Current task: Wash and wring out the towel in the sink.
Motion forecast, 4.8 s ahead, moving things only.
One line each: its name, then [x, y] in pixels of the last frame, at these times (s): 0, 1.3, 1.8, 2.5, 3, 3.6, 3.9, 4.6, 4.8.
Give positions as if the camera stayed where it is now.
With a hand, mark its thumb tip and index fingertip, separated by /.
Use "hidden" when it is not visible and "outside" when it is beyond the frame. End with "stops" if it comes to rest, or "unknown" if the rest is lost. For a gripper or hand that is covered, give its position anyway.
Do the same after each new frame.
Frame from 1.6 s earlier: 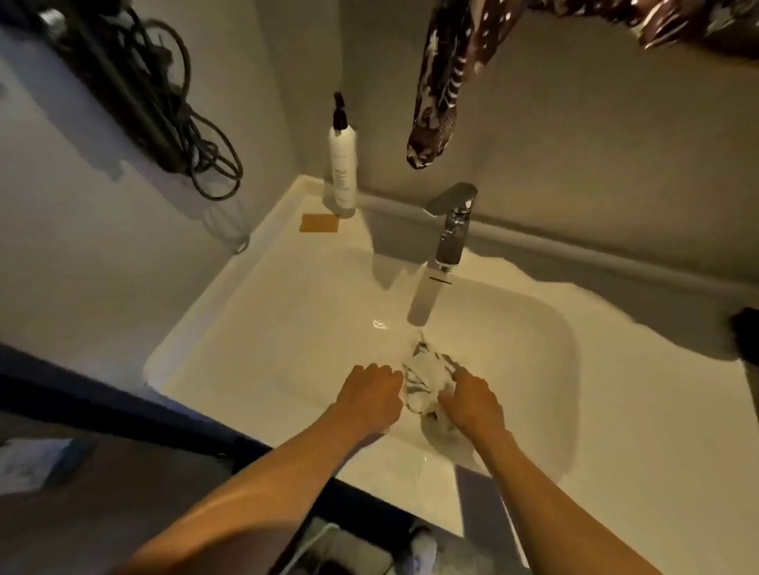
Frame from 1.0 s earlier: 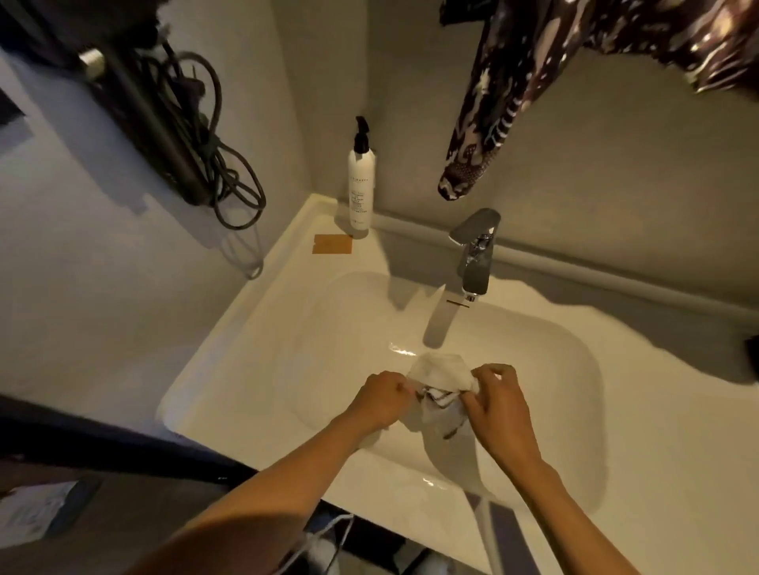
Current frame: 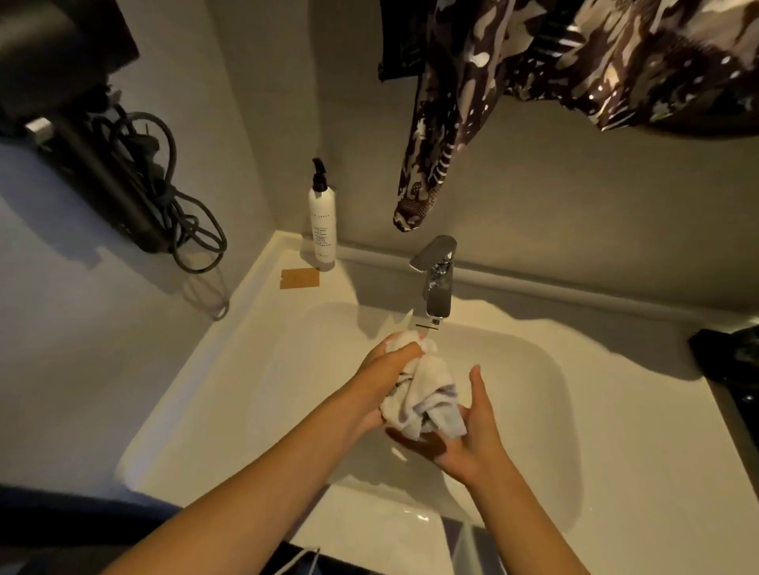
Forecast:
white towel with dark stripes: [422, 391] [408, 388] [405, 399] [428, 380] [415, 392] [408, 424] [417, 411] [472, 339] [477, 321]
left hand: [432, 352]/[432, 341] [418, 380]/[420, 371] [428, 353]/[425, 377] [456, 341]/[444, 352] [423, 363]/[427, 370] [416, 393]/[413, 399] [441, 378]/[429, 391] [427, 313]/[452, 331] [409, 287]/[425, 286]
right hand: [462, 362]/[404, 380] [395, 410]/[396, 420] [394, 443]/[400, 411] [410, 389]/[397, 393] [398, 413]/[403, 408] [388, 440]/[391, 447] [402, 445]/[406, 442] [528, 321]/[490, 341] [551, 320]/[512, 327]

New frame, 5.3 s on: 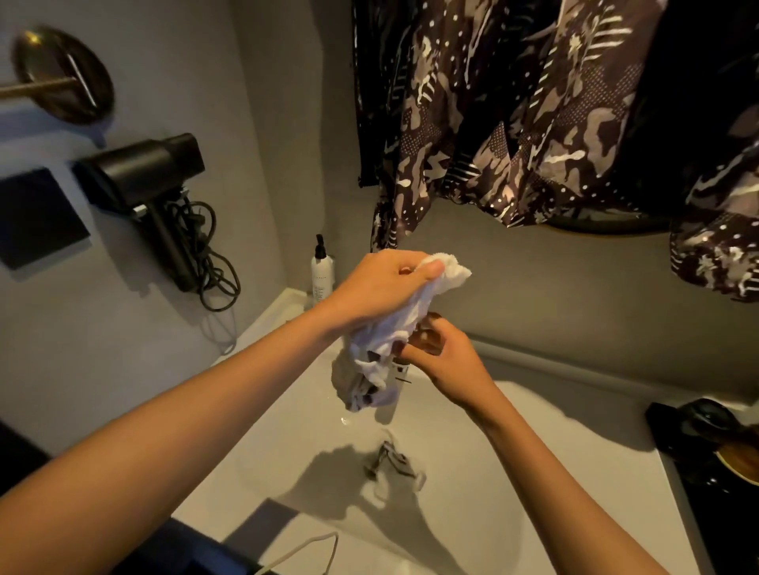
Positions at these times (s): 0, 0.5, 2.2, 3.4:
white towel with dark stripes: [389, 332] [429, 330] [429, 400] [456, 410]
left hand: [441, 261]/[440, 280] [390, 240]/[394, 208] [336, 332]/[349, 327] [353, 349]/[346, 340]
right hand: [396, 347]/[402, 330] [431, 300]/[452, 316] [564, 390]/[472, 372] [559, 369]/[566, 376]

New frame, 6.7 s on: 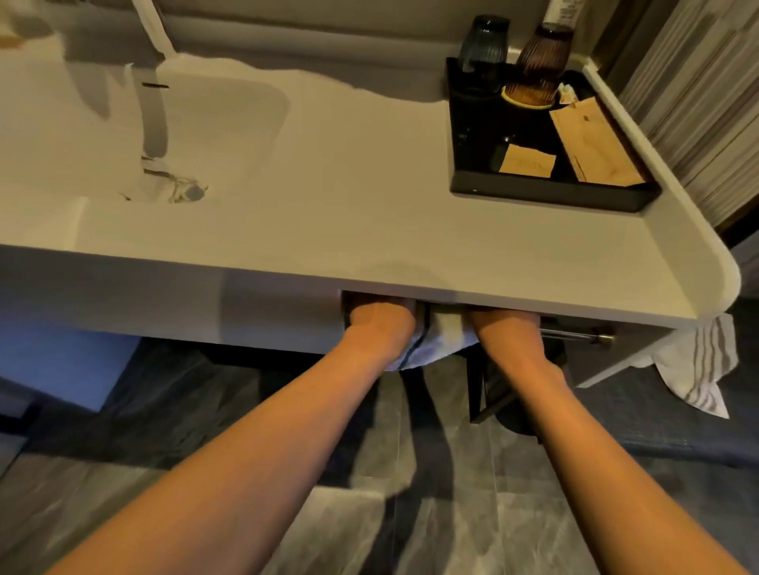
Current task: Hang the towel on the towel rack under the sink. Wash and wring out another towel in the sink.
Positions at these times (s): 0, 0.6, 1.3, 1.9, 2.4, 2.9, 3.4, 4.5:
white towel with dark stripes: [436, 336] [433, 346] [433, 315] hidden hidden hidden hidden hidden
white towel with dark stripes: [166, 184] [166, 184] [166, 184] [166, 184] [137, 173] outside outside outside
left hand: [396, 319]/[394, 316] [394, 339]/[388, 360] [359, 398]/[388, 360] outside/[4, 131] [29, 153]/[58, 164] outside/[23, 68] outside outside
right hand: [483, 305]/[484, 301] [473, 327]/[466, 323] [421, 367]/[419, 373] [111, 79]/[130, 95] [146, 152]/[155, 160] outside outside outside

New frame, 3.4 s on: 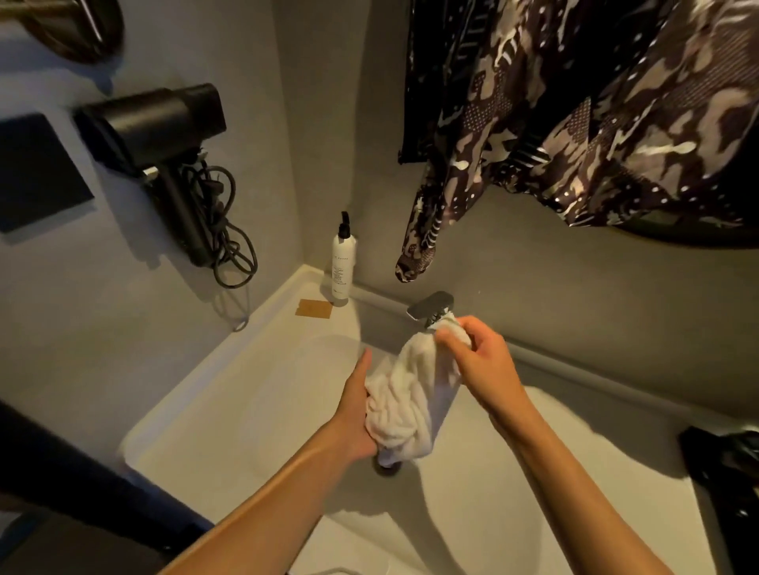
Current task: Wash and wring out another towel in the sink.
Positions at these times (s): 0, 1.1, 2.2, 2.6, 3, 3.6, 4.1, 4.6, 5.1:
white towel with dark stripes: [413, 395] [407, 417] [415, 430] [416, 433] [398, 441] [363, 471] [399, 457] [401, 439] [386, 446]
left hand: [376, 347]/[418, 375] [410, 405]/[415, 392] [431, 400]/[441, 400] [443, 408]/[435, 402] [411, 418]/[415, 415] [379, 447]/[380, 447] [407, 404]/[414, 426] [422, 396]/[418, 417] [401, 406]/[400, 422]
right hand: [439, 330]/[440, 343] [380, 418]/[370, 414] [431, 394]/[389, 394] [382, 435]/[385, 430] [377, 448]/[374, 447] [358, 479]/[369, 466] [422, 433]/[373, 448] [377, 439]/[382, 442] [362, 458]/[370, 455]

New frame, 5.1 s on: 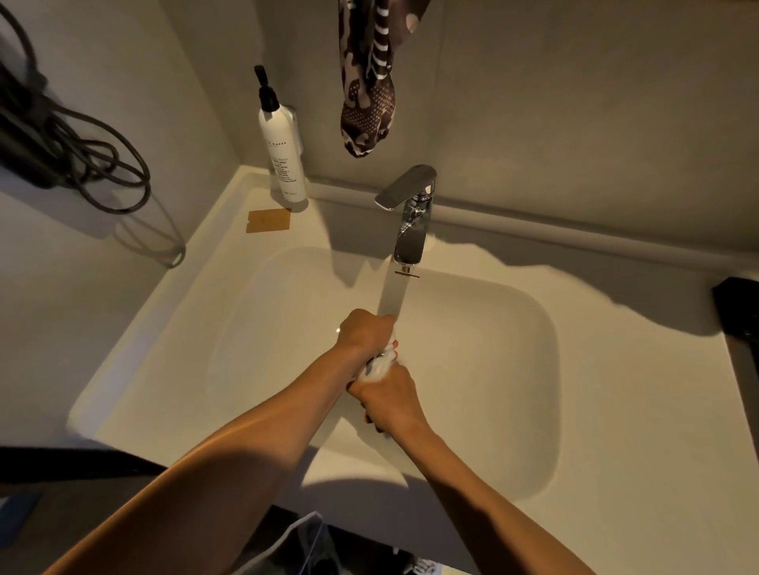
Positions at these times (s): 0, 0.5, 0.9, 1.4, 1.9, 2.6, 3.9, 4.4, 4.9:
white towel with dark stripes: [378, 364] [370, 386] [395, 349] [394, 309] [406, 271] [431, 214] [426, 274] [445, 279] [499, 227]
left hand: [388, 318]/[389, 337] [377, 348]/[374, 360] [378, 297]/[389, 338] [347, 273]/[356, 265] [360, 211]/[360, 152] [342, 99]/[382, 118] [251, 239]/[249, 245] [252, 216]/[237, 179] [280, 185]/[290, 157]
right hand: [350, 385]/[360, 380] [342, 408]/[349, 406] [354, 357]/[364, 375] [428, 290]/[402, 304] [393, 146]/[364, 170] [629, 116]/[499, 120] [595, 241]/[590, 254] [685, 189]/[666, 173] outside

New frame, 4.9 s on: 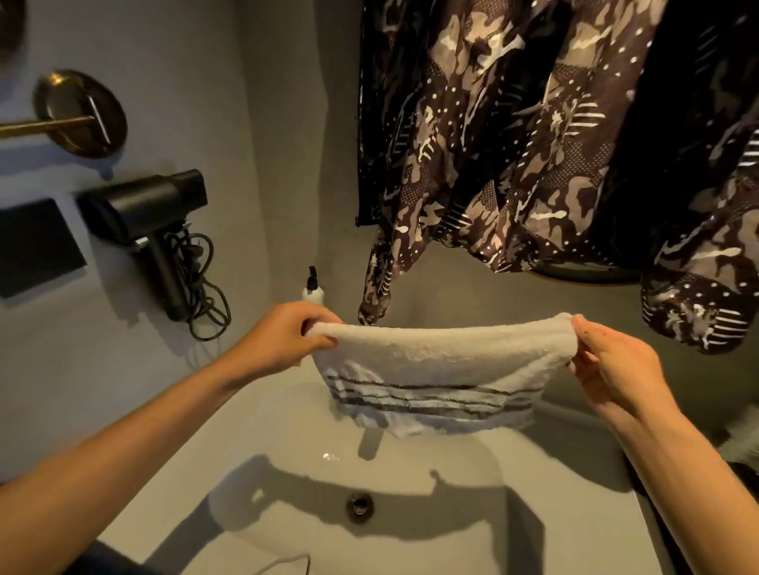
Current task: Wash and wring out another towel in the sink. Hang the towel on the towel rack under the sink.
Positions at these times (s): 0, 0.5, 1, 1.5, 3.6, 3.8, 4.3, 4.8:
white towel with dark stripes: [436, 375] [427, 362] [490, 438] outside outside outside outside outside
left hand: [334, 342]/[343, 331] [387, 252]/[373, 270] [594, 298]/[547, 309] outside outside outside outside outside
right hand: [570, 318]/[560, 318] [545, 392]/[552, 417] [516, 417]/[497, 402] outside outside outside outside outside

